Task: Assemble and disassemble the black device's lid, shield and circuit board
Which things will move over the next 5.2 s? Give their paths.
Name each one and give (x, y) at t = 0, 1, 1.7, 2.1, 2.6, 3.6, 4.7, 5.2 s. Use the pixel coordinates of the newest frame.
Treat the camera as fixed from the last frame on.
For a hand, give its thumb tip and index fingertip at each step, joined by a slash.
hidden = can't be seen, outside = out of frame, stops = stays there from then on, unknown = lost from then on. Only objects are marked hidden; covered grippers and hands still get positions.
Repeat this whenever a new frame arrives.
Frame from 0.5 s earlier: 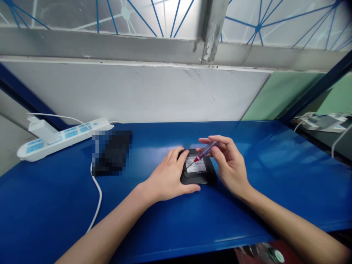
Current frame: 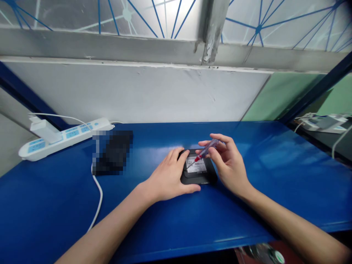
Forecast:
screwdriver with clear and red handle: (201, 155) (223, 169) stops
screwdriver with green and black handle: hidden (220, 139) (226, 148) (223, 135) (227, 146) (230, 145) (223, 145) (233, 153)
black device lid with label and metal shield: (197, 166) (196, 166) (193, 164) (193, 162) (187, 157) (187, 157) hidden (187, 157)
left hand: (199, 189)/(192, 152) (200, 189)/(190, 152) (197, 186)/(187, 150) (195, 184)/(187, 149) (189, 177)/(181, 145) (189, 177)/(181, 145) unknown
right hand: (211, 148)/(210, 138) (214, 148)/(217, 147) (228, 152)/(230, 149) (225, 138)/(229, 133) (231, 136)/(233, 131) (233, 139)/(235, 130) (222, 141)/(225, 131) (238, 148)/(242, 144)

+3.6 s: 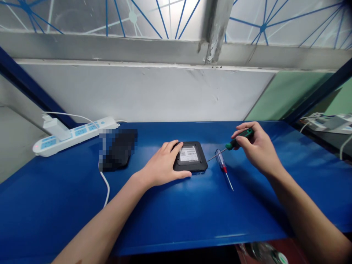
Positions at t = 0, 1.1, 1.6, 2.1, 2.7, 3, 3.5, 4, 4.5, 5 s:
screwdriver with green and black handle: (232, 144) (225, 144) (235, 152) (238, 168) (229, 169) (228, 167) (228, 165) (227, 166) (249, 165) (243, 154)
right hand: (236, 138)/(238, 130) (224, 140)/(227, 131) (240, 147)/(244, 143) (243, 169)/(252, 169) (232, 175)/(237, 171) (233, 173)/(228, 168) (231, 171)/(229, 168) (231, 171)/(229, 167) (252, 171)/(252, 165) (240, 158)/(246, 153)

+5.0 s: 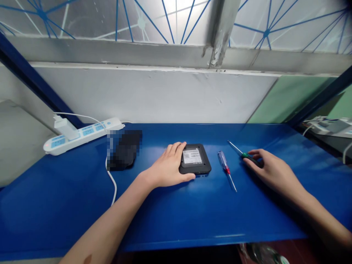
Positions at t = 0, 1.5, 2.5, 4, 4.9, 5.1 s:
screwdriver with green and black handle: (246, 156) hidden (240, 176) stops
black device lid with label and metal shield: (193, 158) (195, 164) (194, 162) (205, 148) (202, 149) (201, 150)
black device base with green circuit board: (197, 174) (198, 179) (197, 177) (193, 166) (153, 161) (151, 161)
left hand: (195, 177)/(186, 143) (195, 186)/(191, 147) (194, 185)/(191, 143) (193, 179)/(187, 141) (152, 177)/(152, 142) (149, 178)/(150, 143)
right hand: (244, 159)/(249, 155) (188, 139)/(202, 154) (203, 183)/(196, 142) (210, 163)/(209, 129) (209, 167)/(207, 129) (208, 168)/(206, 130)

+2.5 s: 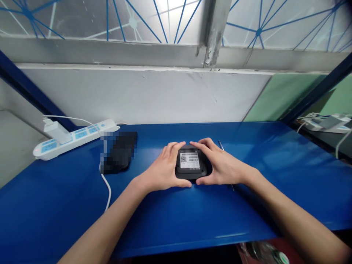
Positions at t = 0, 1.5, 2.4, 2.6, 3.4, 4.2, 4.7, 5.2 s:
black device lid with label and metal shield: (190, 163) (200, 148) (198, 149) (197, 150) (197, 158) (197, 156) (199, 158) (198, 154)
black device base with green circuit board: (192, 178) (188, 167) (148, 163) stops
left hand: (190, 186)/(187, 143) (189, 180)/(182, 141) (148, 179)/(147, 143) (144, 180)/(145, 144) (198, 179)/(202, 143) (201, 176)/(208, 141) (205, 181)/(200, 142) (202, 177)/(192, 141)
right hand: (199, 184)/(191, 142) (206, 163)/(205, 128) (205, 167)/(203, 129) (204, 168)/(202, 130) (202, 179)/(196, 133) (203, 184)/(206, 122) (201, 185)/(203, 126) (199, 181)/(202, 126)

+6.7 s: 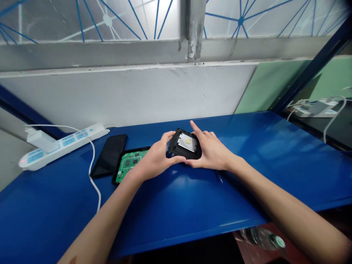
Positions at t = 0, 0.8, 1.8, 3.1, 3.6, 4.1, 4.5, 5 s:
screwdriver with clear and red handle: (220, 177) (220, 177) (219, 170) (203, 138) (198, 143) (197, 146) stops
black device lid with label and metal shield: (185, 145) (184, 153) (184, 175) (190, 173) stops
left hand: (184, 158)/(177, 133) (183, 172)/(181, 131) (185, 204)/(176, 159) (194, 200)/(183, 158) (194, 198)/(186, 158) stops
right hand: (186, 162)/(191, 121) (188, 173)/(182, 127) (204, 146)/(204, 145) (206, 131)/(205, 122) (200, 136)/(197, 126) (199, 137)/(195, 131) (193, 140)/(195, 133) (197, 138)/(191, 135)

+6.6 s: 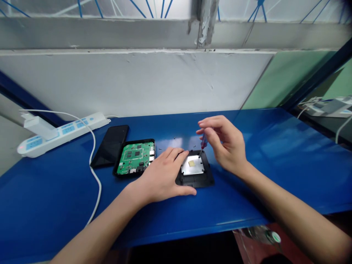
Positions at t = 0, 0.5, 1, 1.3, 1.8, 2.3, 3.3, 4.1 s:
right hand: (207, 130)/(200, 128) (210, 129)/(200, 122) (198, 136)/(200, 131) (211, 129)/(200, 124) (208, 130)/(202, 120) (198, 134)/(199, 128) (210, 130)/(202, 125) (201, 135)/(198, 129)

